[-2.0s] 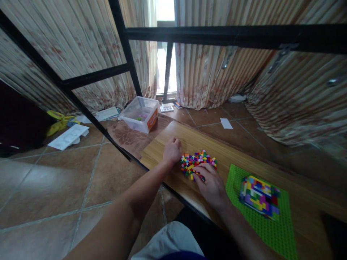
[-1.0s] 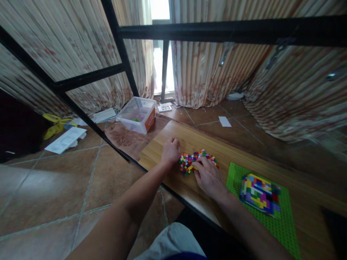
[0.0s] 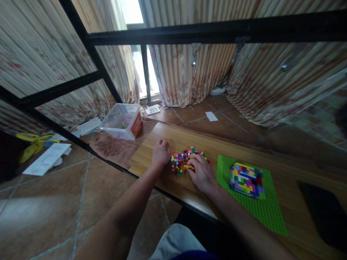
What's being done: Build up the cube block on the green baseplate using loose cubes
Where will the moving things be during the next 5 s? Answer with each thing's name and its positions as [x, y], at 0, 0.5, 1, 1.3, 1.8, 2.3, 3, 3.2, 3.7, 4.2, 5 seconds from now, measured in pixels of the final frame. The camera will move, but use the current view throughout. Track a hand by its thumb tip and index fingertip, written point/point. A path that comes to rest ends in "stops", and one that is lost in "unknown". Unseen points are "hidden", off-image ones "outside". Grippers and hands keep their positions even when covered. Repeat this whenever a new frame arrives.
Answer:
small yellow cube: hidden hidden hidden hidden [210, 173] [249, 171] [256, 170] hidden hidden hidden hidden
right hand: [188, 168]/[187, 167] [188, 166]/[187, 168] [184, 164]/[183, 166] [185, 163]/[182, 165] [213, 174]/[209, 177] [252, 173]/[245, 174] [260, 171]/[255, 169] [256, 165]/[253, 161] [253, 164]/[249, 161] [251, 175]/[246, 171] [206, 181]/[202, 186]

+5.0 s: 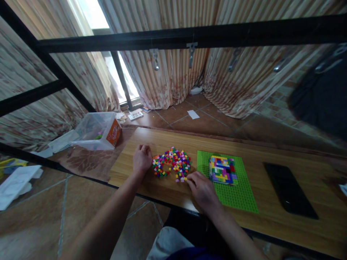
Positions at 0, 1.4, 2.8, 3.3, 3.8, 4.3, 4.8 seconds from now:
small plastic cube: [185, 179] [237, 168] [232, 166] [232, 165] hidden hidden hidden
right hand: [187, 179]/[185, 184] [239, 169]/[237, 169] [233, 167]/[233, 162] [233, 166]/[232, 162] [199, 172]/[194, 171] [190, 171]/[186, 171] [194, 171]/[187, 167]

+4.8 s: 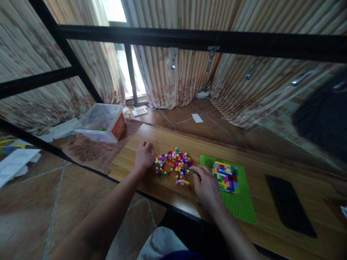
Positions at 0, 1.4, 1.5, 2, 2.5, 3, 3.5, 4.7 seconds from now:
small plastic cube: [191, 170] [233, 172] [234, 173] [233, 172] [233, 173] hidden hidden hidden
small plastic cube: hidden hidden hidden hidden hidden hidden [185, 175] [230, 171]
right hand: [196, 174]/[189, 169] [234, 173]/[234, 170] [233, 174]/[235, 169] [233, 173]/[234, 169] [234, 175]/[236, 170] [196, 178]/[191, 179] [187, 176]/[183, 177] [234, 174]/[229, 171]

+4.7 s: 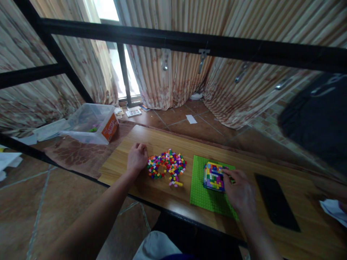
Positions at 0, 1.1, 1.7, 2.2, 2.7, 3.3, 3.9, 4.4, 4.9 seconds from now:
small green cube: hidden hidden hidden hidden [182, 171] [184, 171] [205, 176] [232, 174] [221, 170]
right hand: [226, 174]/[221, 172] [225, 170]/[225, 168] [226, 171]/[227, 169] [183, 173]/[180, 172] [184, 173]/[180, 173] [185, 171]/[183, 170] [207, 180]/[204, 176] [234, 177]/[231, 175] [223, 172]/[221, 171]

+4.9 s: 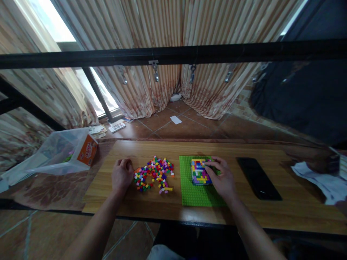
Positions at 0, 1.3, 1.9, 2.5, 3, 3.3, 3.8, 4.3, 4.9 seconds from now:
small plastic cube: hidden hidden hidden hidden hidden hidden hidden [167, 174] [181, 181]
right hand: [206, 167]/[205, 165] [201, 167]/[199, 166] [168, 174]/[164, 171] [170, 178]/[168, 177] [168, 177]/[167, 176] [170, 177]/[169, 176] [170, 177]/[166, 176] [171, 177]/[166, 174] [180, 182]/[180, 181]

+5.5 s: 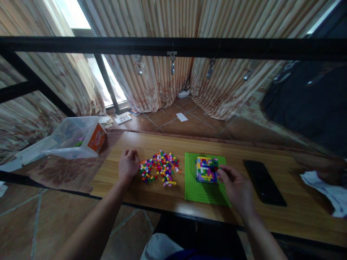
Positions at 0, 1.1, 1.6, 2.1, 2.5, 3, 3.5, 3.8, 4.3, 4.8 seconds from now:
small plastic cube: [218, 170] [210, 162] hidden hidden hidden hidden hidden hidden hidden hidden
small purple cube: hidden hidden hidden hidden hidden hidden hidden [168, 171] [171, 170] [203, 170]
right hand: [219, 170]/[218, 167] [209, 161]/[212, 160] [218, 162]/[217, 160] [184, 175]/[181, 174] [172, 174]/[167, 172] [175, 170]/[171, 171] [171, 172]/[169, 172] [170, 172]/[167, 173] [174, 172]/[169, 170] [204, 173]/[203, 171]

